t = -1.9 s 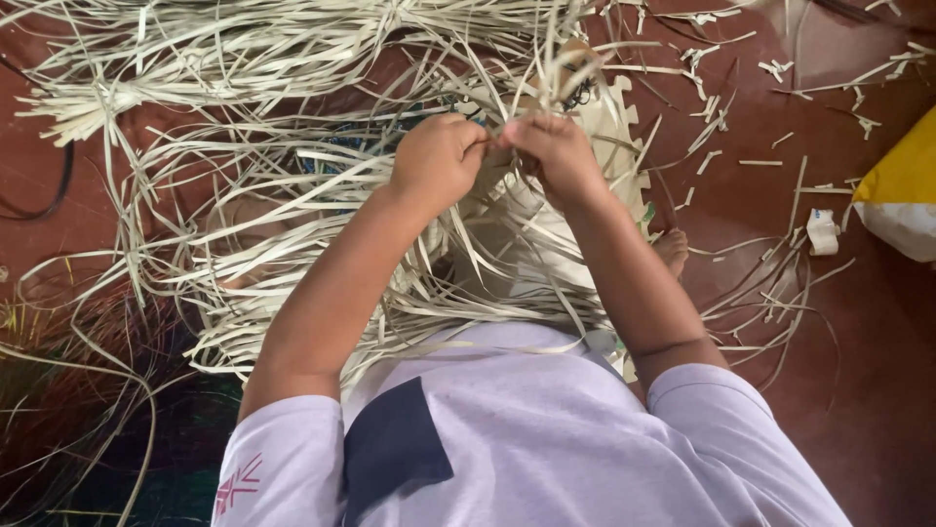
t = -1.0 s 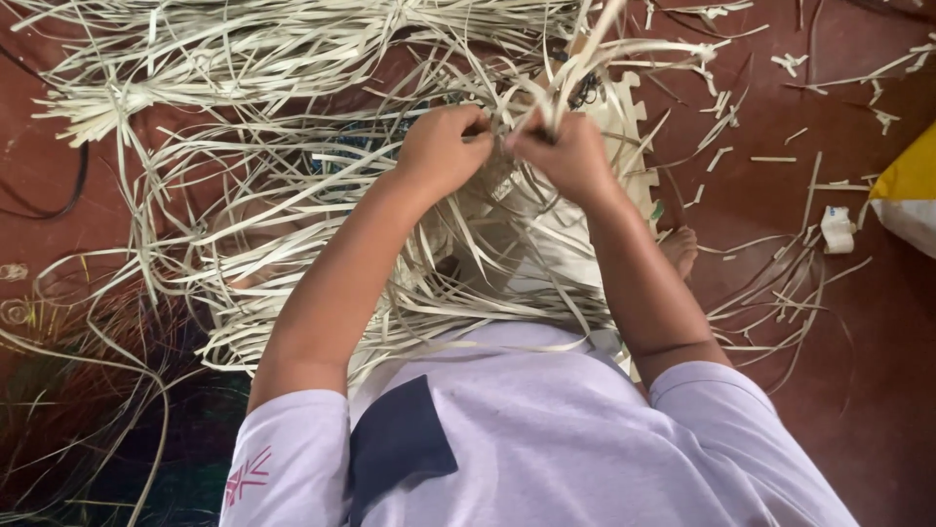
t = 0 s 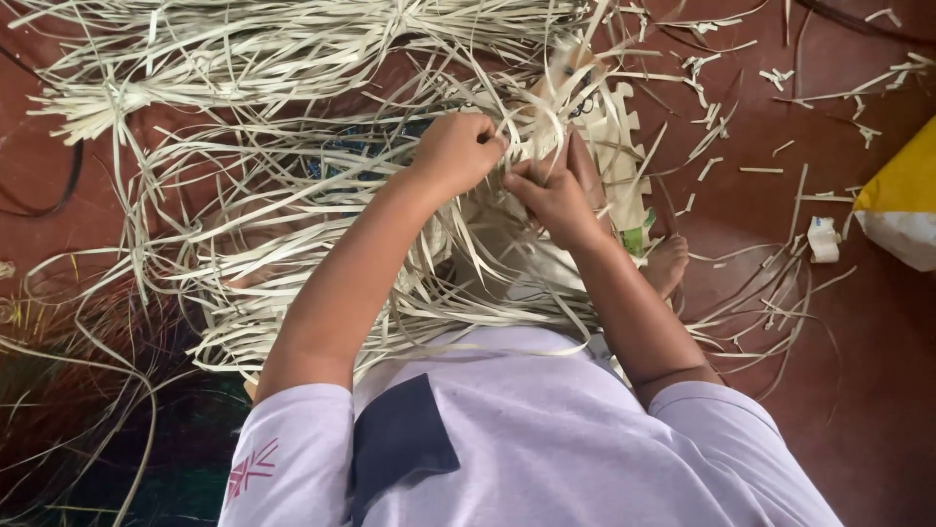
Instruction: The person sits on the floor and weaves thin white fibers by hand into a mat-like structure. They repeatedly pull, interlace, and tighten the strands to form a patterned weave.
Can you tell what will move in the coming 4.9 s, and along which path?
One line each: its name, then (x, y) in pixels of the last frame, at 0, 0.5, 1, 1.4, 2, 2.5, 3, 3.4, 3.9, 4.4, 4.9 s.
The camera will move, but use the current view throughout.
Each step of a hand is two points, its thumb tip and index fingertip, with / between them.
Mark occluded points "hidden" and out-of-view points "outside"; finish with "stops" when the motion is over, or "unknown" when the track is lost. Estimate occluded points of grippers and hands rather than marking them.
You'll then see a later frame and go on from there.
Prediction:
left hand: (499, 144)/(492, 159) (502, 154)/(495, 164) (497, 144)/(488, 155) (512, 151)/(494, 166) (506, 140)/(495, 154) (500, 140)/(508, 140) (520, 136)/(508, 143) (514, 137)/(513, 153) (518, 138)/(515, 148) (508, 138)/(515, 132) (519, 134)/(510, 130)
right hand: (506, 185)/(507, 181) (567, 81)/(560, 85) (516, 142)/(528, 137) (516, 163)/(524, 154) (533, 139)/(529, 145) (537, 130)/(531, 129) (522, 154)/(530, 161) (567, 135)/(566, 142) (538, 150)/(538, 161) (603, 84)/(599, 94) (533, 150)/(536, 151)

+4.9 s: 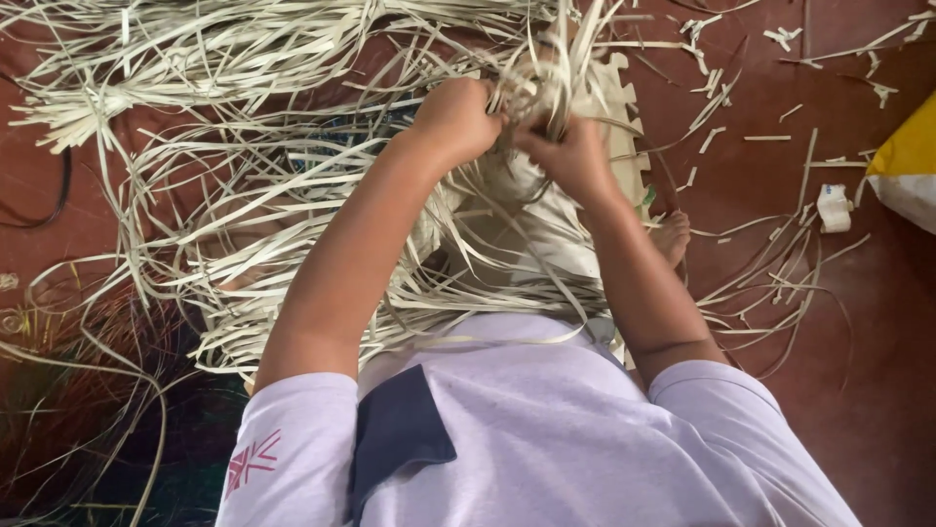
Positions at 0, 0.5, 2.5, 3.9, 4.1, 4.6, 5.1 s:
woven white fiber mat: (436, 220) (434, 228) (411, 215) (377, 212) (370, 220) (378, 232) (375, 241)
wooden slat with black tie: (551, 44) (551, 44) (551, 44) (535, 34) (540, 44) (534, 83) (445, 92)
left hand: (502, 120)/(494, 116) (514, 111)/(517, 120) outside (513, 174)/(520, 169) (511, 183)/(519, 177) (512, 191)/(514, 189) (509, 202)/(506, 193)
right hand: (518, 135)/(521, 137) (540, 129)/(539, 126) (631, 180)/(620, 161) (572, 32)/(589, 12) (562, 47)/(571, 33) (568, 68)/(576, 53) (614, 104)/(612, 103)

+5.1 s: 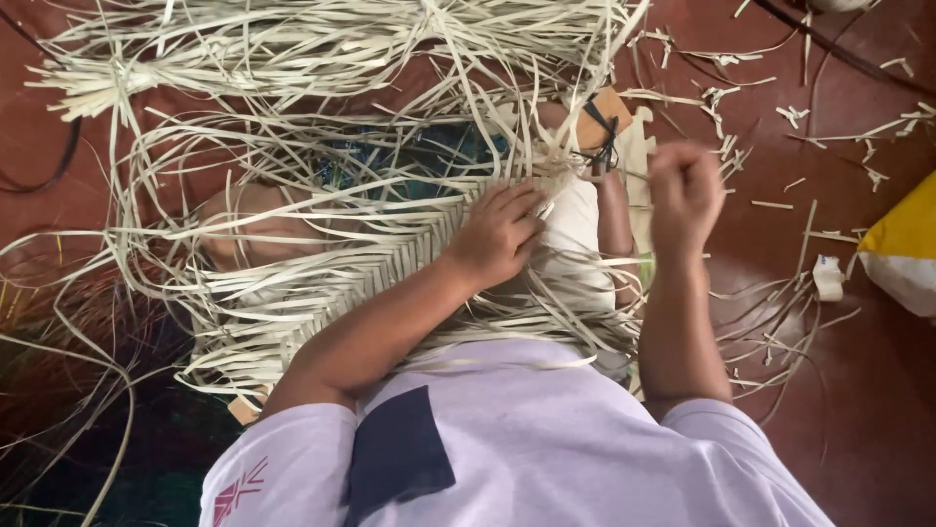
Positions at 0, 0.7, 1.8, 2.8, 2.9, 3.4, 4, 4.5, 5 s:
left hand: (543, 235)/(541, 226) (537, 238)/(545, 214) (497, 277)/(526, 244) (225, 363)/(297, 323) (369, 360)/(387, 380) (85, 203)/(173, 204) outside/(28, 283) (40, 211)/(32, 186) (188, 134)/(110, 93)
right hand: (659, 156)/(657, 155) (533, 184)/(544, 177) (511, 354)/(501, 344) (539, 206)/(526, 200) (515, 215)/(502, 232) (763, 177)/(785, 190) (550, 194)/(517, 193) (576, 91)/(564, 36) (586, 133)/(576, 129)

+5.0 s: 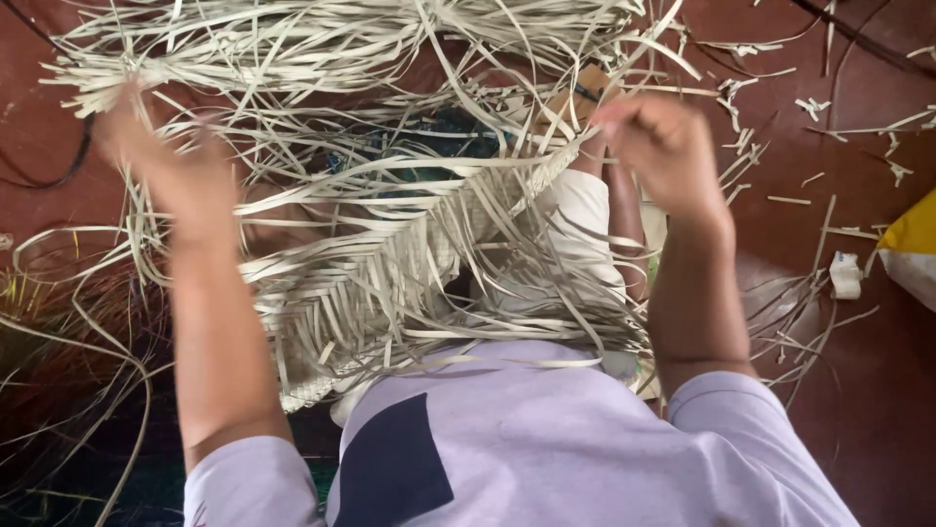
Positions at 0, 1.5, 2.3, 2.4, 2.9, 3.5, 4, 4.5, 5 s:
woven white fiber mat: (412, 252) (434, 249) (438, 249) (437, 255) (443, 275) stops
wooden slat with black tie: (582, 95) (582, 95) (582, 95) (582, 95) (640, 107) stops
left hand: (205, 127)/(130, 86) (484, 151)/(479, 150) (488, 162)/(488, 161) (493, 165)/(490, 165) (530, 183)/(523, 179) (519, 175)/(514, 174) stops
right hand: (605, 125)/(594, 121) (498, 133)/(502, 132) (606, 141)/(617, 121) (579, 162)/(600, 131) (576, 190)/(639, 153) (580, 177)/(566, 160) (522, 155)/(530, 157) (524, 214)/(530, 208) (584, 184)/(592, 182)

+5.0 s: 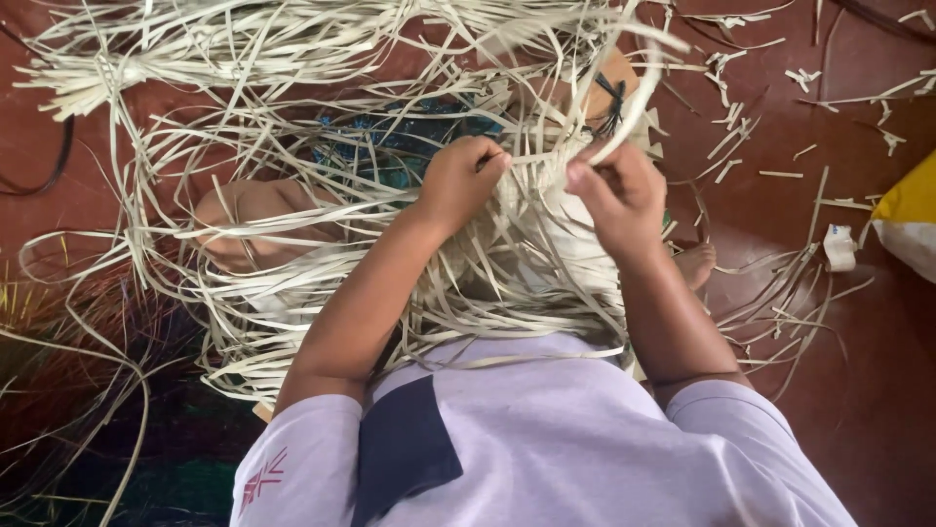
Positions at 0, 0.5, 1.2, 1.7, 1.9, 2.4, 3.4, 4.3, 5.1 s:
woven white fiber mat: (439, 266) (442, 265) (444, 260) (443, 259) (448, 256) (448, 254) (450, 246) (456, 239) (455, 237)
left hand: (507, 159)/(503, 165) (510, 159)/(506, 163) (522, 158)/(513, 161) (529, 160)/(520, 160) (535, 158)/(533, 160) (528, 148)/(525, 150) (533, 151)/(536, 149) (532, 151)/(521, 156) (529, 139)/(506, 159)
right hand: (568, 166)/(576, 164) (532, 181)/(539, 183) (539, 152)/(537, 141) (543, 138)/(554, 145) (534, 176)/(537, 170) (539, 187)/(538, 179) (553, 144)/(552, 126) (543, 169)/(556, 163) (527, 169)/(531, 171)

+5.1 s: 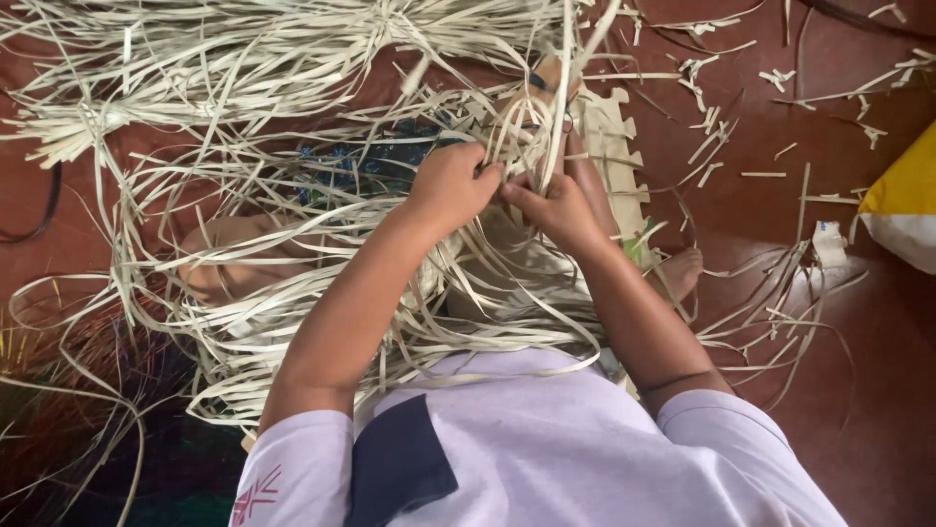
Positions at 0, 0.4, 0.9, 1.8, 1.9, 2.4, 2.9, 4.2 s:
woven white fiber mat: (431, 266) (432, 268) (431, 256) (433, 252) (437, 254) (433, 251) (430, 254) (415, 251)
left hand: (496, 167)/(476, 187) (498, 180)/(484, 187) (503, 156)/(480, 175) (503, 162)/(488, 181) (502, 159)/(490, 170) (505, 164)/(493, 162) (496, 151)/(484, 158) (426, 29)/(434, 44)
right hand: (498, 195)/(503, 197) (522, 135)/(522, 145) (507, 148)/(517, 149) (513, 186)/(516, 182) (522, 160)/(519, 164) (531, 165)/(541, 167) (503, 177)/(511, 170) (697, 262)/(605, 276)

